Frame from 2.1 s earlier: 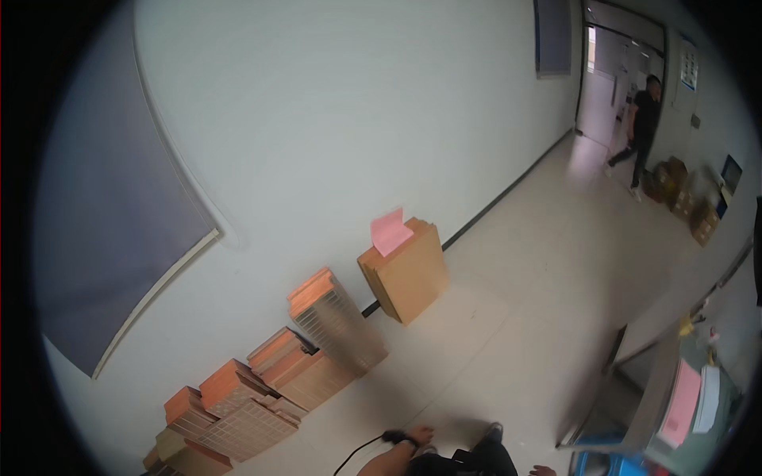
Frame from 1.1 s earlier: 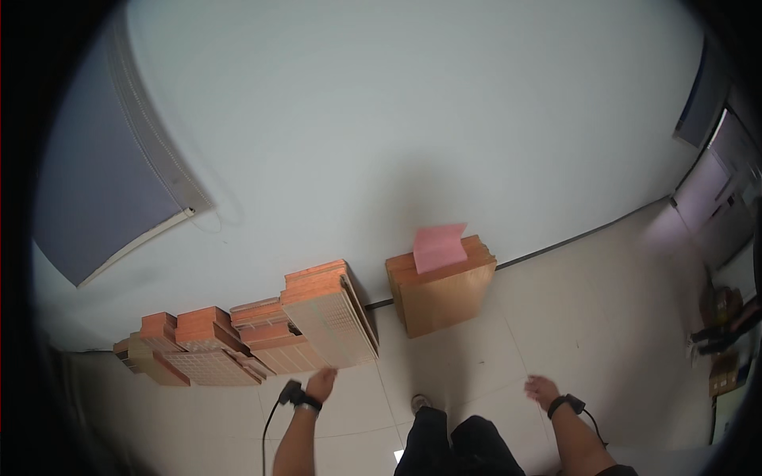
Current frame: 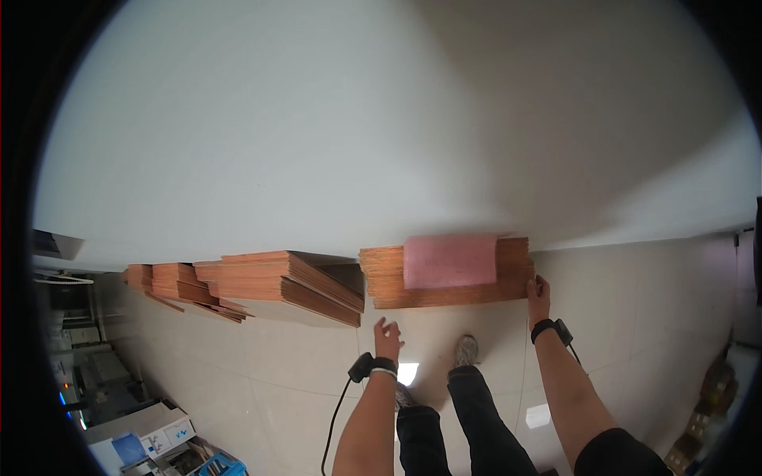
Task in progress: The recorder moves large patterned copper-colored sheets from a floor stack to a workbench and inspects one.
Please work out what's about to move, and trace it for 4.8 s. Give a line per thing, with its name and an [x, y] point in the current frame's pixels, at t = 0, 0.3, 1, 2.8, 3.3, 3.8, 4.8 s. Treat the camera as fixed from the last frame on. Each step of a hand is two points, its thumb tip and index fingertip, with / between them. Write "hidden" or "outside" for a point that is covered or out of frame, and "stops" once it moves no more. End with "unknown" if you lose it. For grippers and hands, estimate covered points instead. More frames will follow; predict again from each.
bundle of copper-colored sheets: [452, 301] [463, 299] [472, 324] [434, 383] [399, 432] [386, 453] outside
left hand: [395, 324]/[386, 319] [387, 293]/[373, 300] [398, 323]/[390, 326] [384, 427]/[393, 428] [400, 470]/[412, 468] outside outside/[400, 469]
right hand: [530, 282]/[536, 276] [532, 284]/[537, 280] [538, 315]/[542, 310] [499, 354]/[509, 349] [371, 420]/[378, 411] [341, 432]/[344, 422] outside

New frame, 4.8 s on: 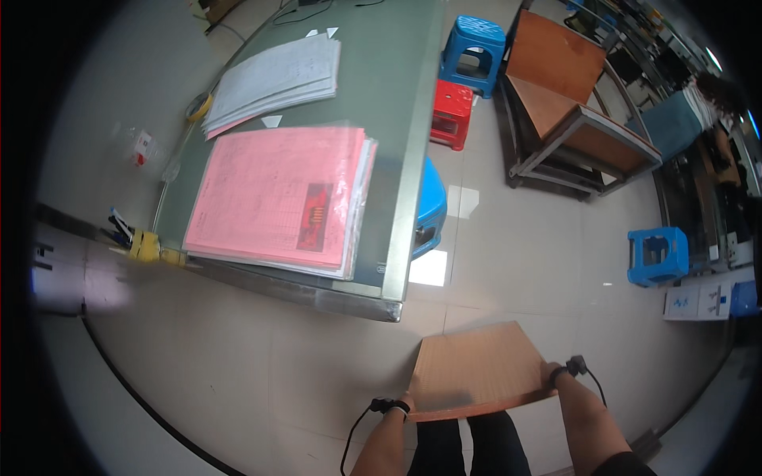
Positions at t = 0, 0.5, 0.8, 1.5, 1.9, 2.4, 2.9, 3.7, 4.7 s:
bundle of copper-colored sheets: [476, 372] [465, 327] [472, 312] hidden hidden [417, 335] [413, 316] hidden hidden
left hand: [409, 393]/[403, 395] [434, 392]/[440, 396] [440, 374]/[451, 376] [432, 366]/[442, 366] [406, 369]/[413, 361] [409, 373]/[416, 365] [441, 423]/[444, 416] outside outside
right hand: [545, 383]/[547, 368] [500, 272]/[503, 269] [485, 243]/[481, 239] [461, 229]/[459, 223] [454, 220]/[455, 215] [452, 207]/[452, 209] [474, 350]/[477, 350] [365, 453]/[369, 447] outside

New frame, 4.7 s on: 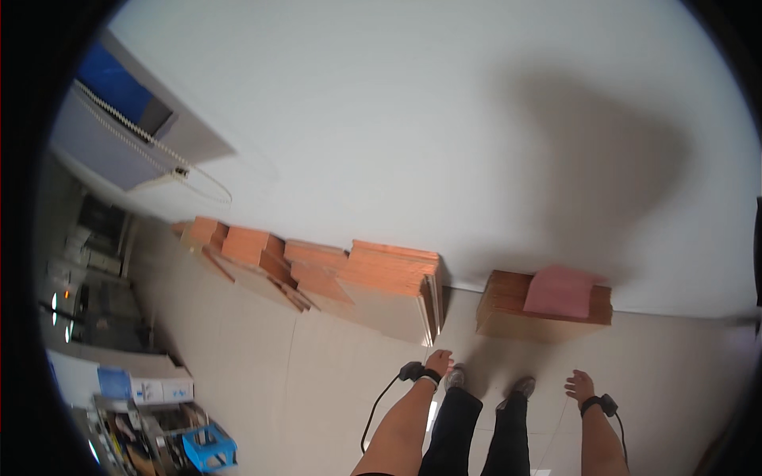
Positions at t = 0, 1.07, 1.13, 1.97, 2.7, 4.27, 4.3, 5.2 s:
bundle of copper-colored sheets with pink paper: [544, 317] [546, 311] [548, 311] [548, 315] [546, 334] [477, 382] [483, 390] [455, 400]
left hand: [450, 351]/[452, 354] [498, 294]/[484, 296] [501, 295]/[487, 297] [499, 300]/[485, 301] [495, 319]/[481, 316] [411, 361]/[408, 351] [415, 362]/[411, 355] [425, 349]/[412, 352]
right hand: [576, 374]/[574, 370] [605, 310]/[607, 311] [607, 310]/[609, 311] [605, 315]/[611, 311] [601, 334]/[606, 333] [521, 411]/[515, 422] [518, 418]/[511, 430] [465, 435]/[450, 441]

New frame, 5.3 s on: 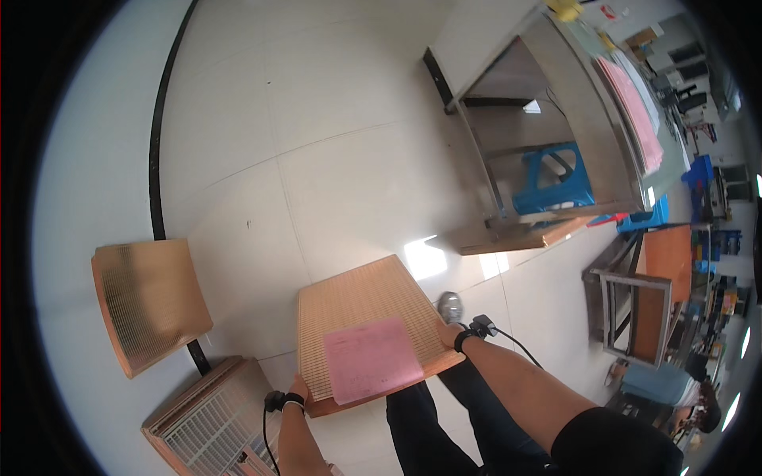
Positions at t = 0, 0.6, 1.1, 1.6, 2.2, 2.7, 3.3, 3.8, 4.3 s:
bundle of copper-colored sheets with pink paper: [371, 334] [389, 341] [398, 310] [401, 314] [393, 299] [360, 285] stops
left hand: [295, 371]/[304, 380] [318, 361]/[318, 365] [341, 326]/[351, 332] [330, 320]/[344, 326] [314, 308]/[331, 306] [307, 332]/[314, 326] [236, 379]/[240, 374] [188, 336]/[193, 329] [169, 351]/[172, 347]
right hand: [435, 318]/[445, 334] [450, 332]/[458, 342] [475, 295]/[480, 294] [469, 276]/[473, 284] [490, 244]/[475, 251] [409, 297]/[409, 295] [263, 353]/[267, 350] [189, 264]/[195, 261] [120, 292]/[124, 288]

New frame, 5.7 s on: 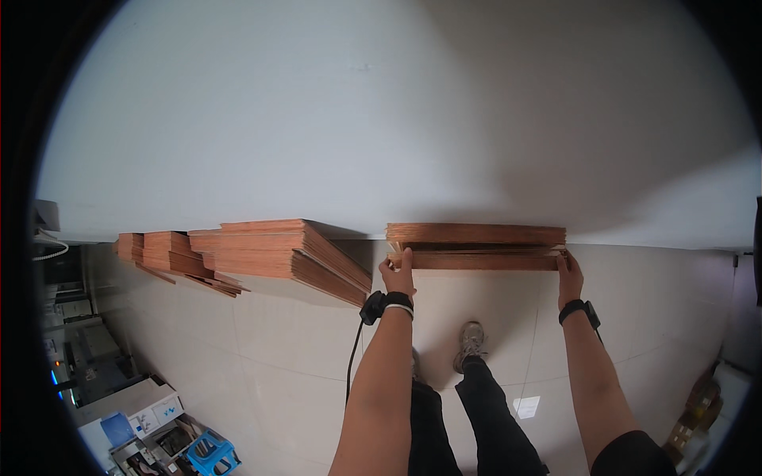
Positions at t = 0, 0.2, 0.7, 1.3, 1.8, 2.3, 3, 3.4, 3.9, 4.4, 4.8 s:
bundle of copper-colored sheets: [479, 261] [482, 277] [474, 312] [426, 338] [410, 344] [425, 346] [420, 426] [439, 475] outside outside outside
left hand: [412, 250]/[395, 260] [412, 268]/[396, 273] [378, 308]/[396, 318] [362, 338]/[361, 347] [343, 319]/[333, 325] [382, 313]/[380, 306] [413, 391]/[404, 381] [425, 450]/[414, 446] [434, 452]/[423, 449] [452, 452]/[440, 456] [424, 437]/[421, 435]
right hand: [562, 257]/[566, 250] [568, 269]/[564, 266] [553, 298]/[547, 310] [495, 367]/[499, 372] [455, 382]/[442, 390] [427, 397]/[417, 398] [416, 456]/[411, 453] outside outside outside outside

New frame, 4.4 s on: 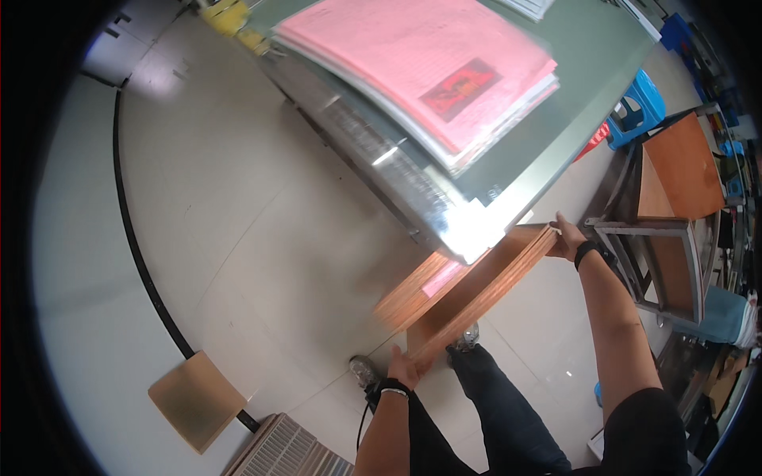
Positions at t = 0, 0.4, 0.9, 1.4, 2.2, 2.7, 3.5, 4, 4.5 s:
bundle of copper-colored sheets: [482, 297] [463, 284] [463, 284] hidden hidden hidden hidden hidden hidden
left hand: [395, 344]/[423, 347] [371, 391]/[381, 387] [296, 441]/[301, 435] [260, 440]/[265, 434] [227, 446]/[231, 441] [219, 442]/[222, 436] [217, 436]/[222, 436] [217, 435]/[221, 435] [234, 440]/[238, 427]
right hand: [559, 216]/[550, 228] [490, 309]/[489, 312] [304, 397]/[311, 393] [267, 341]/[275, 339] [162, 377]/[164, 373] [162, 370]/[164, 363] [160, 375]/[166, 371] [161, 378]/[167, 372] [167, 366]/[169, 362]

